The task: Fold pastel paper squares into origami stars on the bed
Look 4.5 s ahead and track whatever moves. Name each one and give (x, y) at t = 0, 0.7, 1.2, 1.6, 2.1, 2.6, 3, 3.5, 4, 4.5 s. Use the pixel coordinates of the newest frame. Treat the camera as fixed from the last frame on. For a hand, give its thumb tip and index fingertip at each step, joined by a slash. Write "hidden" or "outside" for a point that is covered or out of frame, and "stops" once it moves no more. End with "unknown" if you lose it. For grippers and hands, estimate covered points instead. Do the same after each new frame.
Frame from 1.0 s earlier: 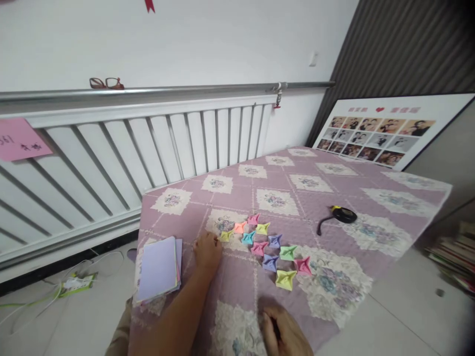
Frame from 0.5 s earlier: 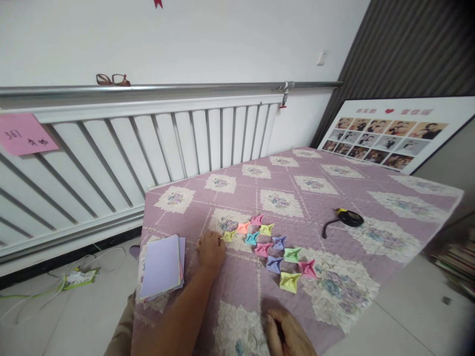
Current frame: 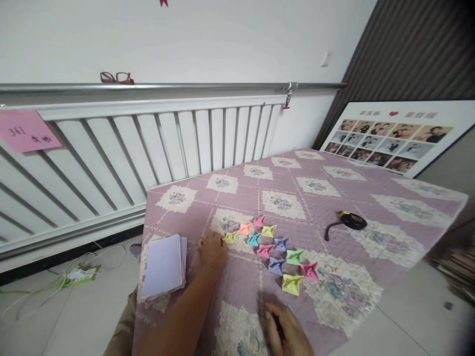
right hand: (263, 311)/(258, 302) (233, 247)/(230, 243) (231, 242)/(230, 243) (237, 249)/(236, 243) (238, 249)/(235, 245) (239, 249)/(235, 247) (239, 249)/(235, 246) (234, 241)/(229, 236) (231, 232)/(228, 235) (230, 232)/(228, 237)

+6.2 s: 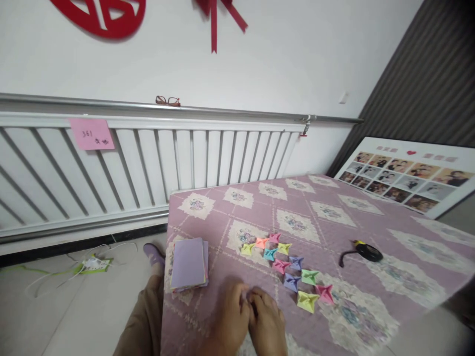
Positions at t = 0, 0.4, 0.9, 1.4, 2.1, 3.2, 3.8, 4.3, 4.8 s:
lavender paper square: (188, 262) (188, 258) (188, 260) (188, 260) (190, 261) (219, 355) (221, 340) stops
left hand: (240, 299)/(248, 288) (190, 280)/(197, 270) (188, 283)/(192, 271) (188, 283)/(191, 270) (185, 284)/(192, 283) outside (194, 348)/(195, 355) (194, 350)/outside (194, 346)/(203, 331)
right hand: (251, 303)/(246, 298) (249, 300)/(246, 299) (249, 301)/(246, 302) (248, 301)/(246, 302) (249, 301)/(246, 300) outside (236, 349)/outside (235, 347)/outside (237, 348)/outside

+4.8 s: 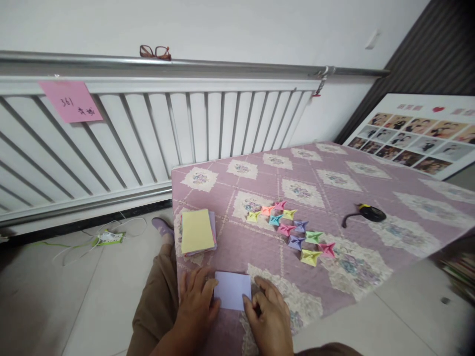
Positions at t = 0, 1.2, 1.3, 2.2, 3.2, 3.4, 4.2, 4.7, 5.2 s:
lavender paper square: (232, 291) (233, 291) (233, 292) (231, 287) (229, 291) (229, 291) (232, 291) (235, 289) (228, 304)
left hand: (210, 296)/(217, 285) (205, 309)/(218, 303) (208, 309)/(217, 303) (212, 297)/(219, 295) (213, 297)/(214, 301) (212, 295)/(213, 299) (210, 295)/(216, 292) (221, 295)/(222, 298) (211, 284)/(219, 279)
right hand: (248, 297)/(252, 305) (251, 331)/(245, 309) (252, 325)/(249, 305) (230, 304)/(226, 300) (236, 303)/(238, 311) (235, 303)/(238, 311) (232, 310)/(228, 308) (235, 305)/(231, 311) (240, 295)/(244, 301)

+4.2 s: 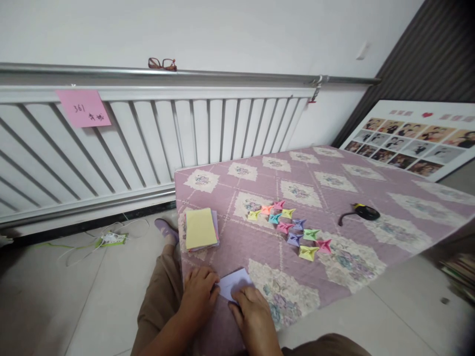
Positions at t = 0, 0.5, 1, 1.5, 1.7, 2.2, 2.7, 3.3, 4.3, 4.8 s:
lavender paper square: (235, 284) (237, 282) (232, 294) (237, 291) (237, 289) (235, 286) (236, 287) (236, 288) (242, 298) (247, 299)
left hand: (214, 287)/(220, 285) (224, 287)/(226, 290) (216, 274)/(223, 270) (236, 324)/(238, 312) (234, 315)/(238, 312) (225, 301)/(227, 304) (225, 297)/(223, 302) (220, 295)/(226, 283) (224, 289)/(233, 280) (242, 306)/(241, 306)
right hand: (235, 302)/(231, 299) (238, 296)/(235, 301) (243, 285)/(247, 291) (251, 294)/(242, 294) (256, 308)/(240, 302) (246, 300)/(244, 304) (244, 295)/(246, 303) (249, 295)/(250, 289) (248, 282)/(248, 284) (255, 299)/(249, 286)

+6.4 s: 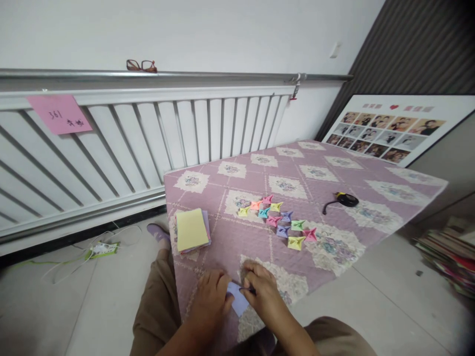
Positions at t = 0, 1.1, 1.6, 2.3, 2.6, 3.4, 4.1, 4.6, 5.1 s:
left hand: (227, 292)/(231, 283) (229, 294)/(232, 290) (229, 293)/(234, 280) (228, 289)/(230, 287) (228, 289)/(227, 291) (224, 299)/(231, 292) (217, 305)/(227, 290) (226, 302)/(222, 294) (222, 288)/(225, 293)
right hand: (247, 290)/(247, 289) (245, 288)/(241, 279) (243, 290)/(239, 275) (248, 289)/(246, 290) (249, 290)/(249, 296) (258, 302)/(249, 295) (246, 316)/(237, 297) (247, 324)/(241, 291) (252, 296)/(244, 291)

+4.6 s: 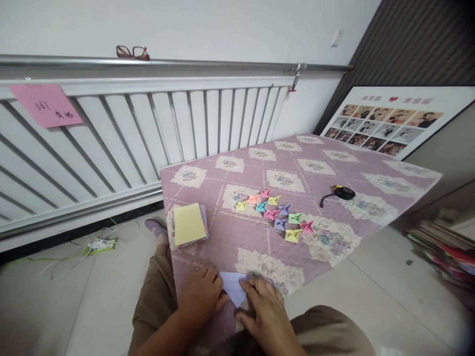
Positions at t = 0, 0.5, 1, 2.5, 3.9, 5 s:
lavender paper square: (234, 287) (234, 280) (232, 284) (232, 278) (231, 275) (234, 275)
left hand: (224, 294)/(220, 286) (220, 281)/(223, 285) (217, 279)/(218, 284) (224, 291)/(225, 285) (217, 278)/(217, 282) (222, 277)/(225, 276)
right hand: (244, 314)/(239, 283) (249, 287)/(242, 283) (245, 279)/(241, 272) (238, 288)/(233, 276) (241, 279)/(244, 285) (242, 276)/(248, 285)

